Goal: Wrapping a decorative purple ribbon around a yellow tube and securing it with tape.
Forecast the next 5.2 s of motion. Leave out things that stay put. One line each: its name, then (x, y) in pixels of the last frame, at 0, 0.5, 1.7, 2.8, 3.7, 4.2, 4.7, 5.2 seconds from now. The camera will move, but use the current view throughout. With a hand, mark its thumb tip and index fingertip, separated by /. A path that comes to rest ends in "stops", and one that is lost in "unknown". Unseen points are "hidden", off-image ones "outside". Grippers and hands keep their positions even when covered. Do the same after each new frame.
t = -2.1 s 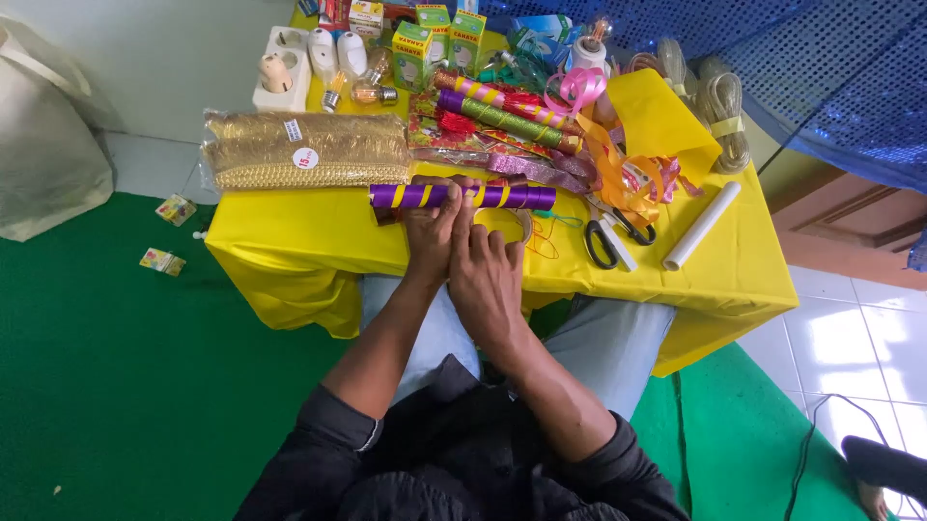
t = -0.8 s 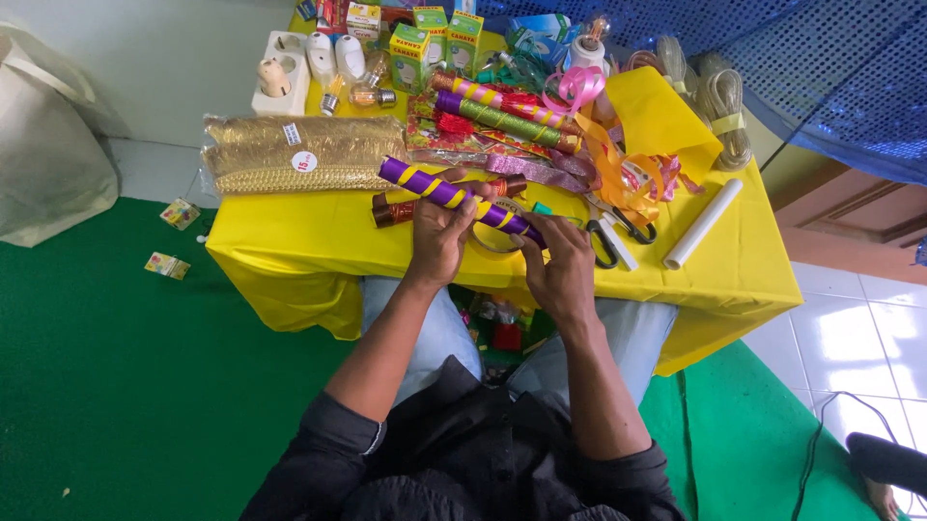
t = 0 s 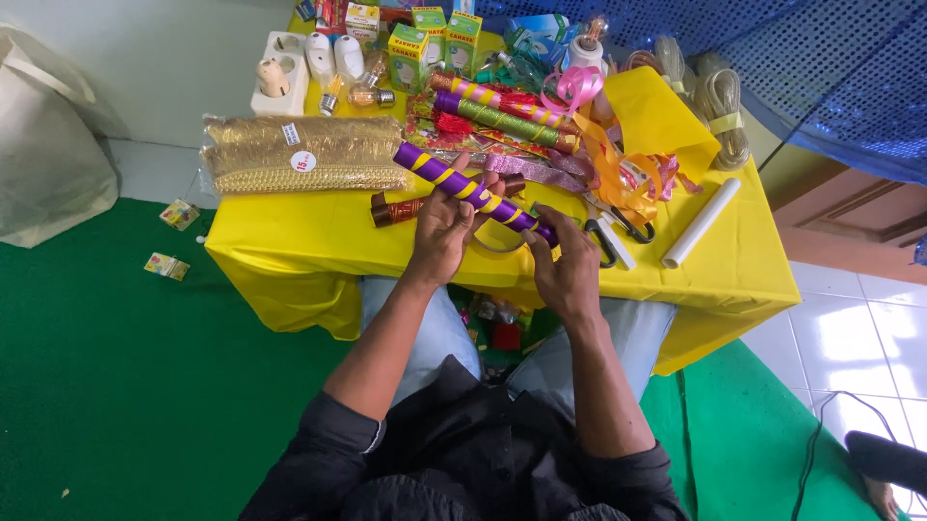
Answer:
yellow tube with purple spiral wrapping: (475, 195) (475, 194) (478, 191) (471, 191) (477, 192) (481, 236) stops
purple satin ribbon: (530, 224) (529, 225) (528, 232) (533, 223) (543, 213) (543, 232) (539, 232) (549, 239)
left hand: (473, 205)/(470, 157) (473, 197)/(472, 172) (474, 195)/(466, 171) (473, 198)/(453, 167) (481, 224)/(480, 208) (541, 254)/(544, 219) (535, 246)/(535, 222) (528, 244)/(531, 223)
right hand: (531, 231)/(535, 208) (524, 234)/(531, 210) (519, 243)/(523, 221) (539, 237)/(543, 211) (552, 223)/(553, 201) (545, 230)/(543, 216) (546, 240)/(540, 218) (560, 251)/(558, 225)

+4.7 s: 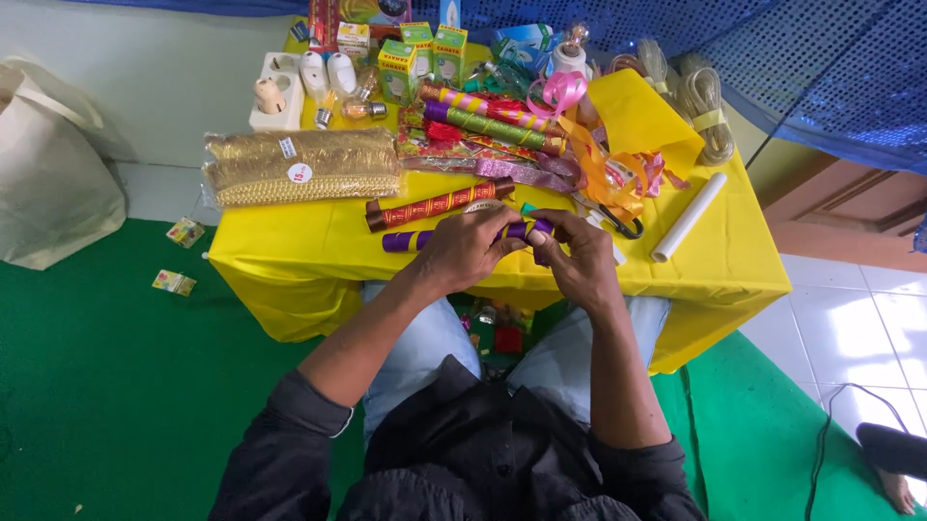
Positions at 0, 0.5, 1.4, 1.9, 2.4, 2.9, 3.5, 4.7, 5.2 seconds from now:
purple satin ribbon: (529, 229) (539, 234) (535, 254) (504, 256) (514, 253) (524, 219) (523, 214) (526, 226) (532, 235)
left hand: (526, 242)/(525, 219) (518, 240)/(521, 220) (518, 243)/(516, 218) (522, 244)/(519, 219) (524, 248)/(521, 223) (522, 255)/(525, 226) (520, 243)/(524, 217) (524, 254)/(528, 225) (529, 258)/(537, 234)
right hand: (535, 235)/(529, 214) (551, 246)/(547, 221) (558, 228)/(550, 204) (532, 241)/(524, 209) (531, 229)/(524, 213) (539, 210)/(528, 202) (541, 141)/(534, 124) (518, 162)/(533, 138) (561, 184)/(561, 171)

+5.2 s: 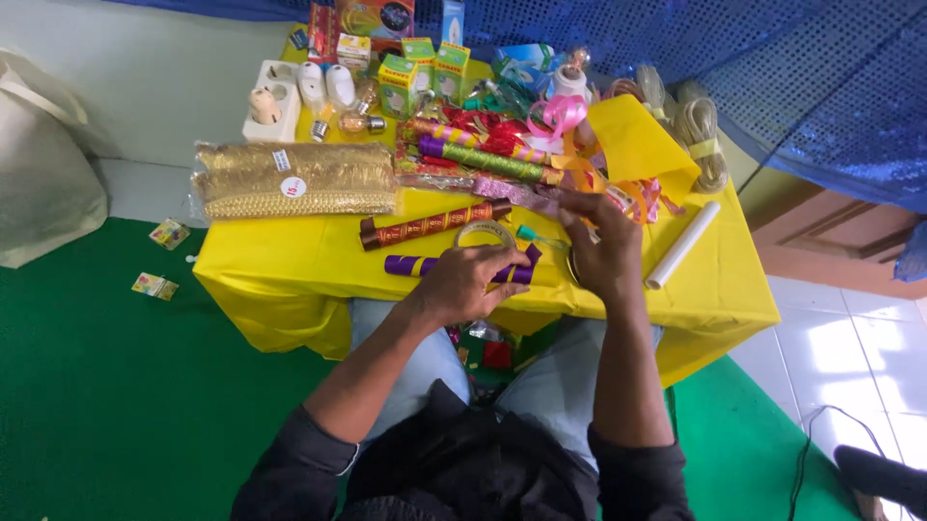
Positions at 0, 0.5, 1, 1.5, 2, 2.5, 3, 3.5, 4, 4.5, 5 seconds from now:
yellow tube with purple spiral wrapping: (471, 271) (473, 272) (473, 277) (471, 279) (472, 272) (457, 253) (448, 244) (455, 255) (458, 276) (454, 287) (455, 287)
purple satin ribbon: (527, 263) (519, 272) (516, 278) (524, 274) (526, 271) (510, 247) (517, 260) (522, 266) (541, 262) (537, 266) (534, 269)
left hand: (523, 287)/(532, 263) (522, 291)/(526, 262) (523, 296)/(527, 266) (518, 301)/(522, 262) (514, 288)/(517, 254) (501, 262)/(505, 228) (493, 254)/(497, 226) (501, 268)/(503, 235) (501, 292)/(514, 266) (497, 294)/(515, 271) (500, 296)/(514, 262)
right hand: (558, 213)/(558, 200) (575, 272)/(546, 242) (532, 281)/(529, 251) (544, 259)/(537, 253) (558, 247)/(538, 245) (536, 255)/(524, 262) (527, 267)/(514, 277) (543, 263)/(531, 265) (576, 244)/(563, 232) (586, 241)/(566, 236) (575, 251)/(557, 245)

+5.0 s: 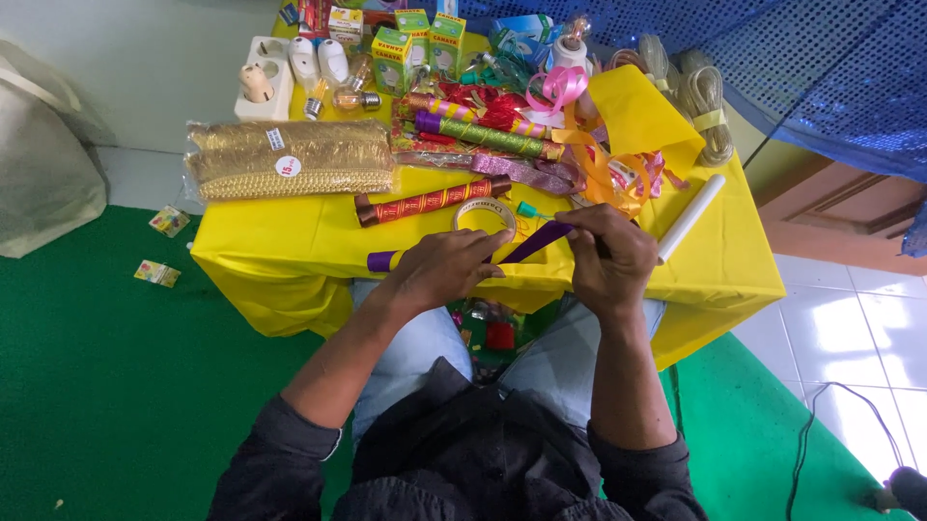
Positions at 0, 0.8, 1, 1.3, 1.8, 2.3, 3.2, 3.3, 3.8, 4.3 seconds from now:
yellow tube with purple spiral wrapping: (455, 263) (451, 254) (464, 275) (465, 287) (428, 226) (429, 233) (447, 265) (448, 266) (443, 247) (442, 245)
purple satin ribbon: (535, 242) (512, 242) (527, 243) (523, 252) (503, 233) (507, 244) (530, 225) (528, 238) (520, 248) (526, 251)
left hand: (500, 272)/(515, 238) (502, 275)/(504, 227) (507, 299)/(508, 264) (507, 311)/(506, 283) (474, 229)/(462, 194) (473, 236)/(466, 204) (487, 283)/(496, 260) (488, 285)/(497, 261) (489, 256)/(487, 224) (491, 253)/(496, 235)
right hand: (577, 223)/(558, 217) (542, 221)/(531, 214) (551, 205)/(537, 197) (544, 210)/(533, 203) (518, 250)/(509, 252) (531, 259)/(521, 270) (562, 240)/(531, 227) (557, 243)/(528, 234) (534, 259)/(528, 254) (546, 254)/(540, 254)

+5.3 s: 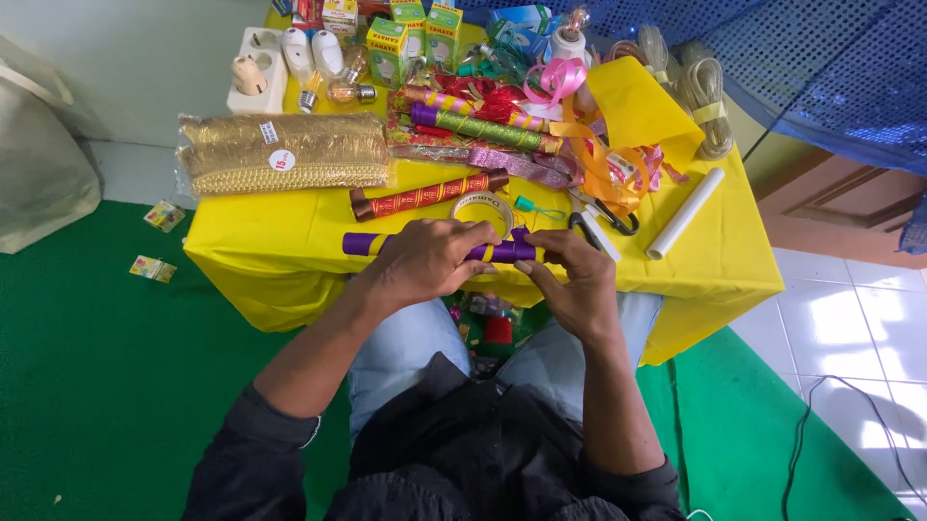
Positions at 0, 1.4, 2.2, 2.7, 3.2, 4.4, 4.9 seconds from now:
yellow tube with purple spiral wrapping: (443, 247) (438, 201) (437, 201) (441, 203) (443, 202) (438, 210) (436, 210)
left hand: (486, 268)/(499, 240) (479, 227)/(444, 185) (466, 228)/(439, 186) (484, 237)/(454, 189) (494, 245)/(456, 187) (512, 265)/(446, 193) (504, 257)/(451, 194)

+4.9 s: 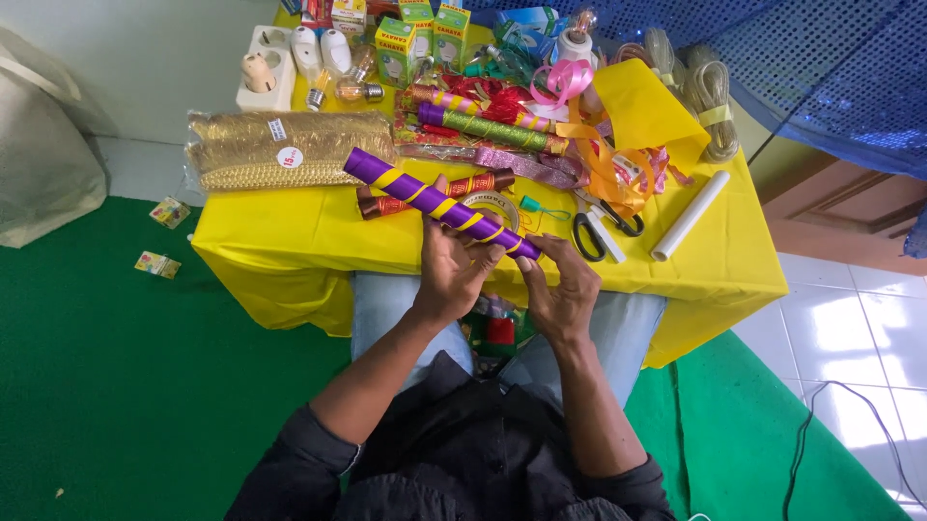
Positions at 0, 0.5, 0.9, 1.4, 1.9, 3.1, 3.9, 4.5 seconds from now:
yellow tube with purple spiral wrapping: (442, 207) (440, 211) (436, 211) (440, 205) (442, 200) (426, 183) stops
purple satin ribbon: (510, 242) (509, 244) (506, 243) (509, 241) (506, 244) (493, 207) stops
left hand: (508, 255)/(456, 191) (517, 265)/(465, 196) (512, 258)/(459, 196) (505, 248)/(466, 196) (485, 233)/(489, 205) (479, 209)/(458, 178) (476, 206)/(453, 180) (481, 208)/(463, 182)
right hand: (527, 257)/(527, 237) (527, 260)/(528, 238) (523, 259)/(526, 236) (527, 255)/(526, 232) (534, 251)/(522, 237) (532, 215)/(515, 202) (505, 231)/(508, 223) (505, 225)/(505, 223)

